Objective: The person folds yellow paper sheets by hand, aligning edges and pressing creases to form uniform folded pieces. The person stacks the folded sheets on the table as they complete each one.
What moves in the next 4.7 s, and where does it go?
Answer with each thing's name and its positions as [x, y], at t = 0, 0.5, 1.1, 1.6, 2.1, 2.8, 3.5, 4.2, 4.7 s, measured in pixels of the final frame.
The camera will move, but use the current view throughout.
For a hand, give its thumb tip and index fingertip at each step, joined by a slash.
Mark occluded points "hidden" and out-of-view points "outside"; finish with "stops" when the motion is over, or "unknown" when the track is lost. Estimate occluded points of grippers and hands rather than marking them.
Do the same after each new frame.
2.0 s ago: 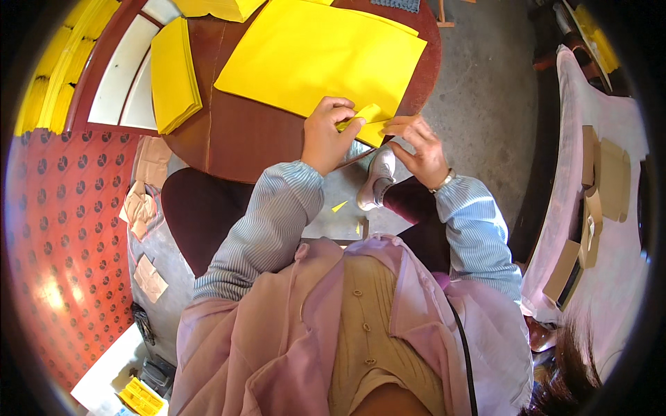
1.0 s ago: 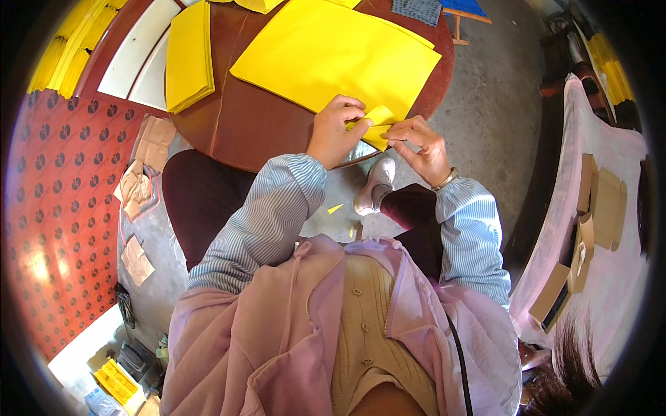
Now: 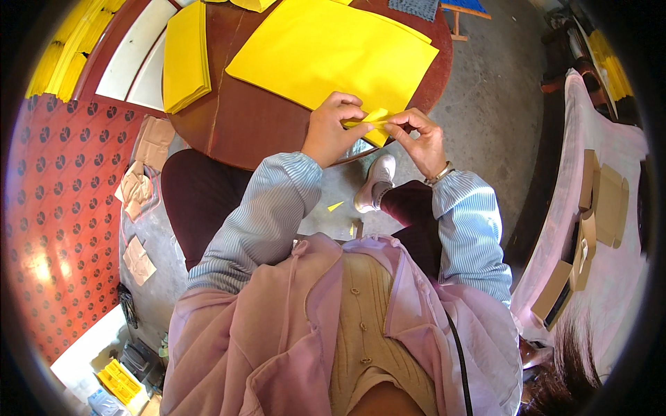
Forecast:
thin bunch of yellow paper sheets: [333, 59] [333, 59] [333, 58] [332, 56] [340, 60] [339, 74] [330, 84] [336, 72] [339, 72]
flat stack of yellow paper sheets: [335, 57] [335, 57] [335, 57] [335, 57] [337, 55] [333, 59] [340, 41] stops
left hand: [368, 128]/[361, 117] [364, 120]/[359, 115] [362, 131]/[364, 119] [367, 128]/[366, 116] [277, 54]/[259, 30] [296, 84]/[312, 62] [249, 42]/[265, 53] [265, 71]/[258, 41] [260, 68]/[245, 43]
right hand: [388, 128]/[389, 124] [389, 142]/[387, 134] [386, 135]/[387, 129] [383, 135]/[383, 110] [380, 139]/[376, 114] [411, 139]/[399, 125] [423, 107]/[417, 109] [424, 101]/[422, 99] [411, 108]/[434, 86]

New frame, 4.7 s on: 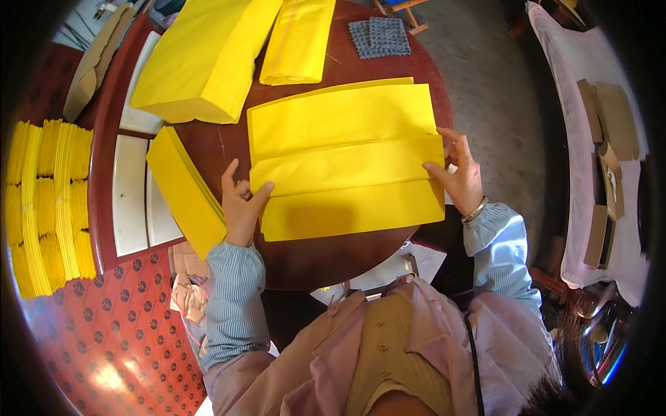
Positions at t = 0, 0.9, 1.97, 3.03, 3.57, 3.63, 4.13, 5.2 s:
thin bunch of yellow paper sheets: [347, 161] [345, 166] [350, 156] [338, 155] [334, 176] [338, 169] [351, 185] [338, 165]
left hand: [268, 186]/[238, 161] [271, 190]/[230, 160] [340, 170]/[304, 139] [335, 162]/[320, 149] [306, 163]/[328, 149] [310, 151]/[331, 137] [342, 170]/[356, 139] [254, 199]/[270, 187]
right hand: [426, 165]/[439, 132] [428, 164]/[441, 133] [337, 180]/[335, 147] [400, 161]/[401, 129] [402, 152]/[410, 111] [408, 160]/[411, 127] [442, 180]/[438, 152] [428, 164]/[417, 154]

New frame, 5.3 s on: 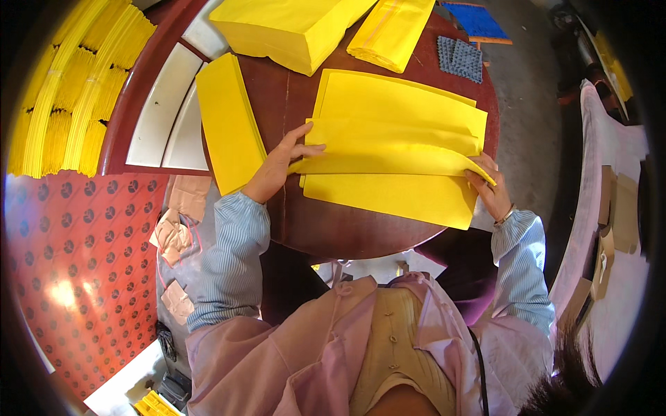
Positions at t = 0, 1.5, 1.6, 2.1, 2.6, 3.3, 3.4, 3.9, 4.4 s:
left hand: [300, 148]/[320, 140] [314, 155]/[283, 127] [313, 154]/[283, 126] [318, 158]/[293, 127] [346, 152]/[353, 129] [381, 156]/[373, 123] [380, 154]/[372, 122] [371, 153]/[364, 119] [367, 156]/[367, 145]
right hand: [469, 175]/[463, 165] [468, 167]/[486, 152] [468, 166]/[486, 153] [469, 164]/[483, 149] [468, 161]/[481, 145] [467, 161]/[478, 145] [476, 160]/[489, 142] [461, 173]/[474, 145] [407, 163]/[406, 149]

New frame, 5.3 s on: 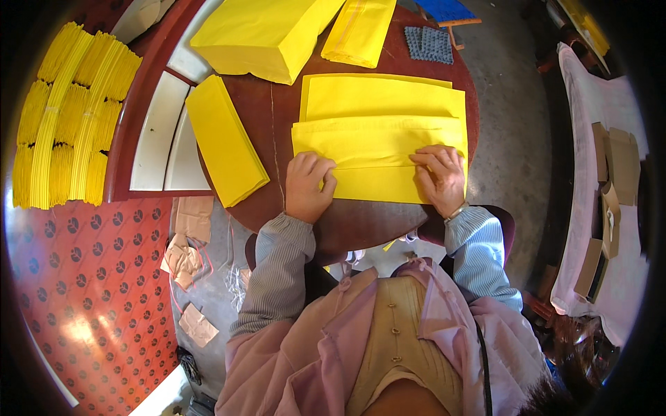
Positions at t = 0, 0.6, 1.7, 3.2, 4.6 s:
left hand: [328, 172]/[334, 164] [345, 155]/[352, 148] [346, 169]/[359, 158] [366, 147]/[357, 115] [370, 204]/[379, 184]
right hand: [424, 168]/[418, 158] [391, 158]/[380, 142] [393, 162]/[385, 147] [451, 162]/[453, 151] [440, 124]/[441, 117]

